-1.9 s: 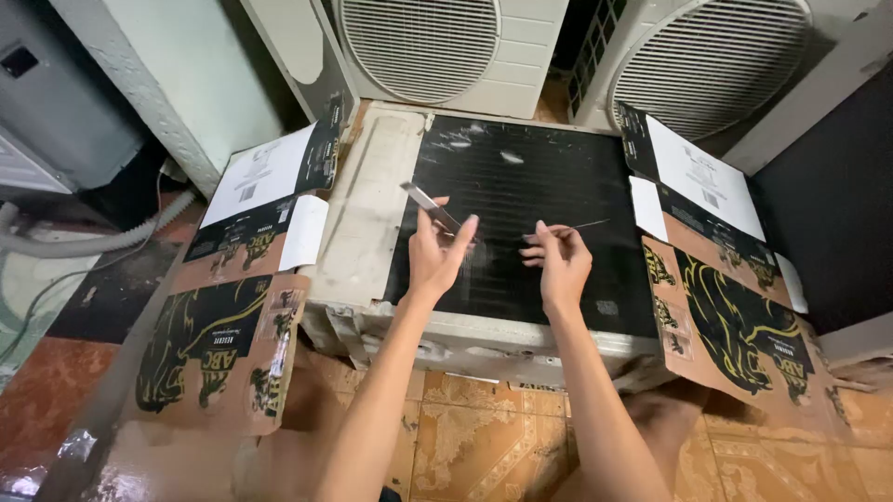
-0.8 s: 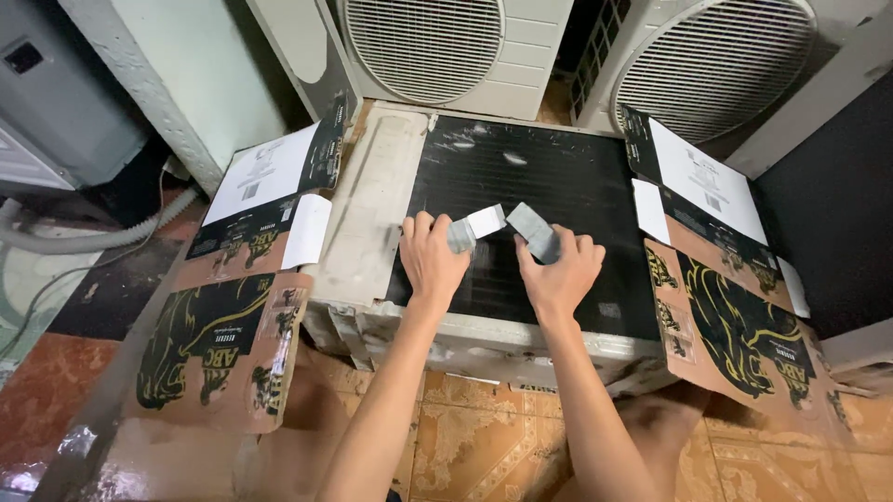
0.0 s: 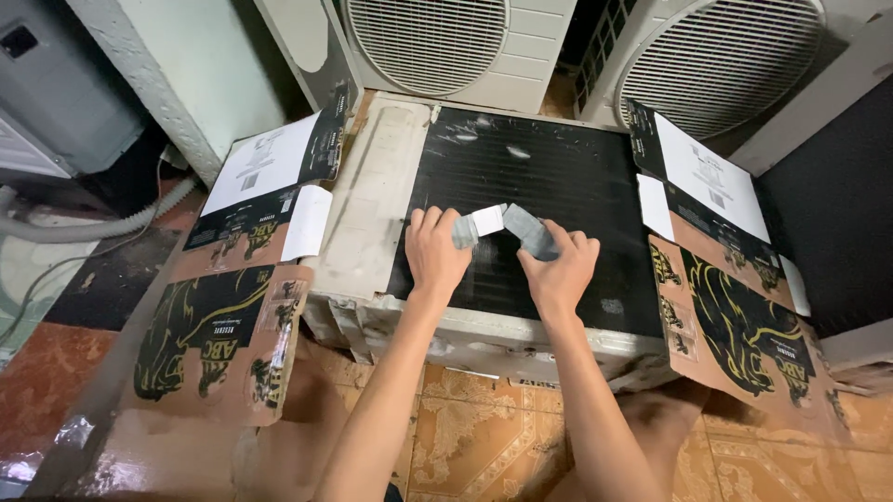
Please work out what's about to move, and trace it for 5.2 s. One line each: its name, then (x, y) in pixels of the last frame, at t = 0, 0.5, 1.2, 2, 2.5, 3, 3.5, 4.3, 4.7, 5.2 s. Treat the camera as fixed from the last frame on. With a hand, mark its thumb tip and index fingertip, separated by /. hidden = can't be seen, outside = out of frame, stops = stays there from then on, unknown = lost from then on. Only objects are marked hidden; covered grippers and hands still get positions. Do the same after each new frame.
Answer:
metal strip with white label: (466, 229) (469, 236) (475, 243) (475, 245) (474, 250) (478, 252) (480, 249) (464, 228) (496, 257) (436, 207)
plain grey metal strip: (536, 237) (542, 245) (549, 267) (549, 268) (548, 273) (552, 272) (551, 272) (583, 254) (553, 276) (624, 263)
left hand: (460, 242)/(457, 224) (464, 245)/(466, 231) (469, 252)/(477, 236) (469, 255)/(481, 232) (476, 261)/(489, 236) (484, 258)/(487, 238) (505, 262)/(493, 226) (468, 237)/(459, 220) (488, 260)/(499, 245) (462, 208)/(445, 210)
right hand: (524, 253)/(545, 225) (535, 265)/(545, 229) (542, 283)/(548, 247) (546, 284)/(545, 253) (546, 285)/(542, 254) (550, 284)/(547, 251) (548, 284)/(549, 251) (579, 261)/(587, 246) (546, 273)/(544, 260) (623, 243)/(577, 235)

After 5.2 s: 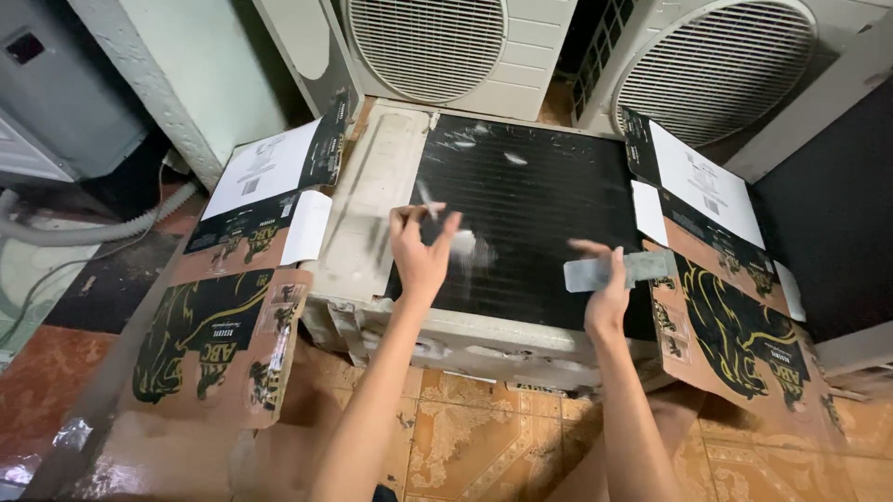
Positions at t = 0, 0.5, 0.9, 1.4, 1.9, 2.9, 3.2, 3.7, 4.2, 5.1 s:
metal strip with white label: (434, 213) (437, 232) (439, 232) (439, 230) (436, 233) (442, 233) (441, 234) (442, 234) (444, 232) (435, 228)
left hand: (460, 214)/(444, 216) (454, 218)/(462, 221) (474, 231)/(462, 220) (472, 234)/(456, 221) (472, 231)/(454, 215) (466, 232)/(462, 218) (463, 232)/(460, 219) (464, 232)/(459, 220) (464, 231)/(453, 223) (448, 213)/(452, 201)
right hand: (619, 249)/(573, 241) (594, 249)/(578, 252) (585, 252)/(582, 255) (583, 251)/(582, 256) (583, 252)/(582, 255) (587, 252)/(582, 257) (586, 252)/(582, 255) (586, 252)/(582, 256) (586, 249)/(582, 254) (615, 255)/(596, 241)

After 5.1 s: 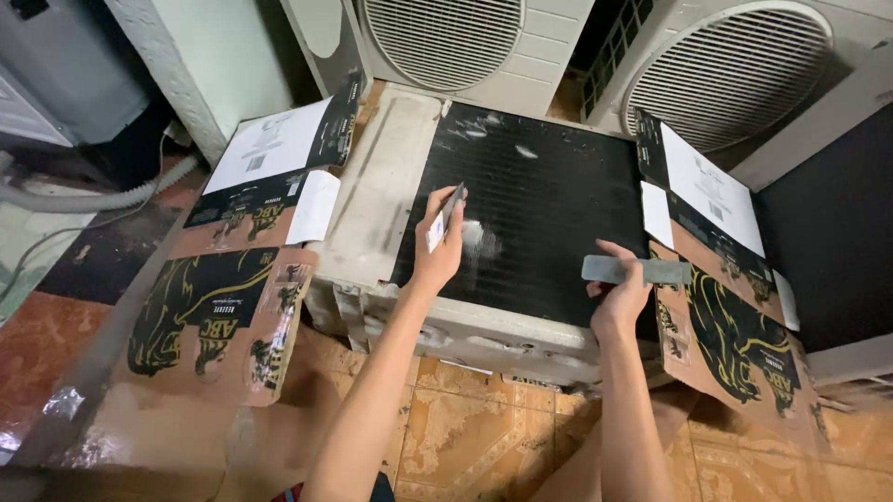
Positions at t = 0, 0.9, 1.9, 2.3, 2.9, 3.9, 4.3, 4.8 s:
metal strip with white label: (445, 218) (455, 213) (449, 211) (449, 212) (453, 212) (487, 223) (492, 222) (494, 221)
plain grey metal strip: (636, 271) (629, 268) (629, 269) (629, 268) (595, 258) (562, 231) stops
left hand: (459, 202)/(463, 191) (474, 215)/(469, 235) (473, 220)/(466, 197) (471, 220)/(461, 195) (466, 220)/(465, 201) (500, 233)/(483, 209) stops
right hand: (622, 254)/(604, 239) (597, 257)/(598, 244) (596, 253)/(595, 246) (596, 253)/(596, 246) (569, 270)/(574, 239) (543, 241)/(549, 246) (542, 240)/(544, 249) (535, 241)/(542, 250)

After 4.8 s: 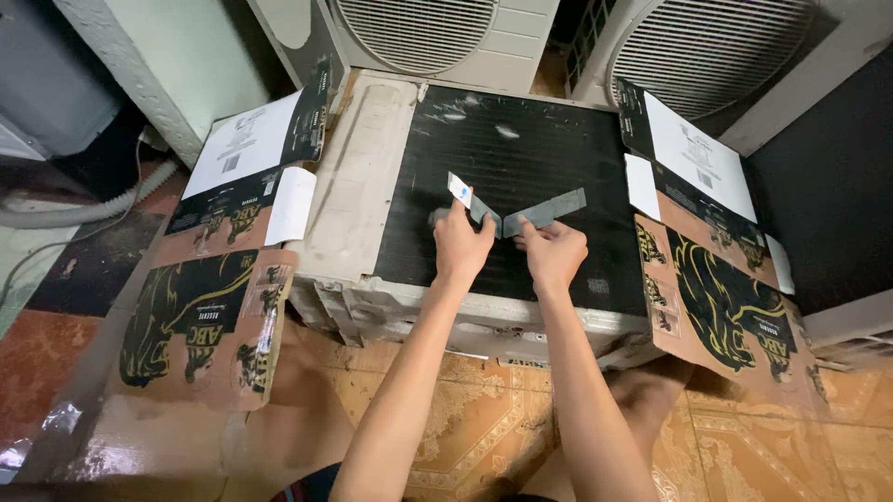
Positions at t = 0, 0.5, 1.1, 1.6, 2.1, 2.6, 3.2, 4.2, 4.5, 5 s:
left hand: (484, 216)/(468, 195) (487, 215)/(478, 214) (492, 216)/(481, 215) (493, 218)/(482, 223) (493, 215)/(483, 223) (494, 216)/(482, 225) (489, 216)/(483, 226) (484, 217)/(468, 195) (479, 211)/(464, 187) (482, 215)/(470, 196)

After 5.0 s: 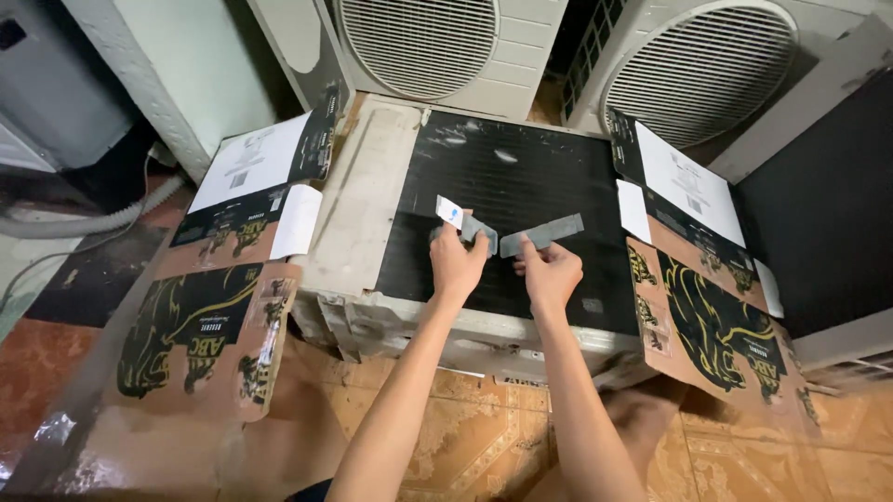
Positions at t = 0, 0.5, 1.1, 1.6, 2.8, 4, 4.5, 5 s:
plain grey metal strip: (541, 234) (557, 229) (560, 227) (550, 229) (536, 234) stops
right hand: (522, 241)/(524, 251) (540, 237)/(535, 253) (548, 235)/(552, 236) (539, 240)/(534, 244) (523, 247)/(521, 251) stops

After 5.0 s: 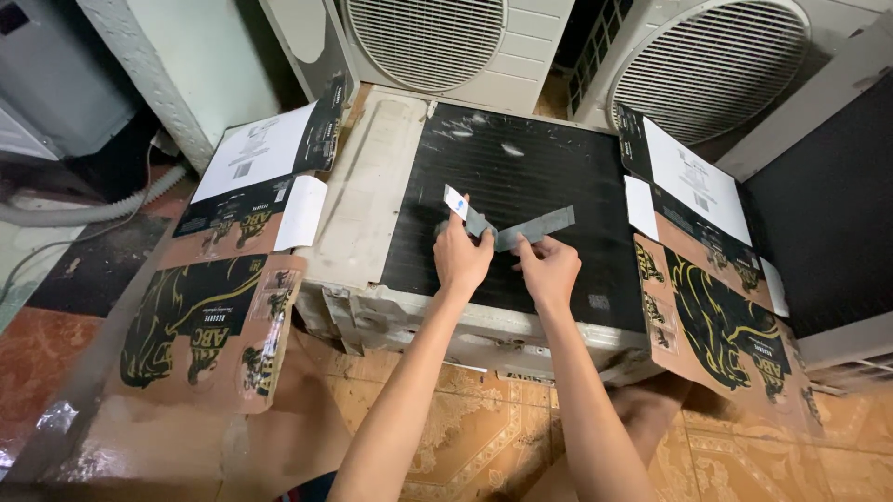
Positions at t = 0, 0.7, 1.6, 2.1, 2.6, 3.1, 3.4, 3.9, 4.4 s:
left hand: (490, 231)/(467, 197) (491, 233)/(468, 206) (495, 237)/(469, 207) (497, 233)/(471, 209) (500, 234)/(471, 208) (506, 237)/(481, 225) (499, 237)/(475, 225) (493, 233)/(467, 204) (496, 237)/(465, 199)

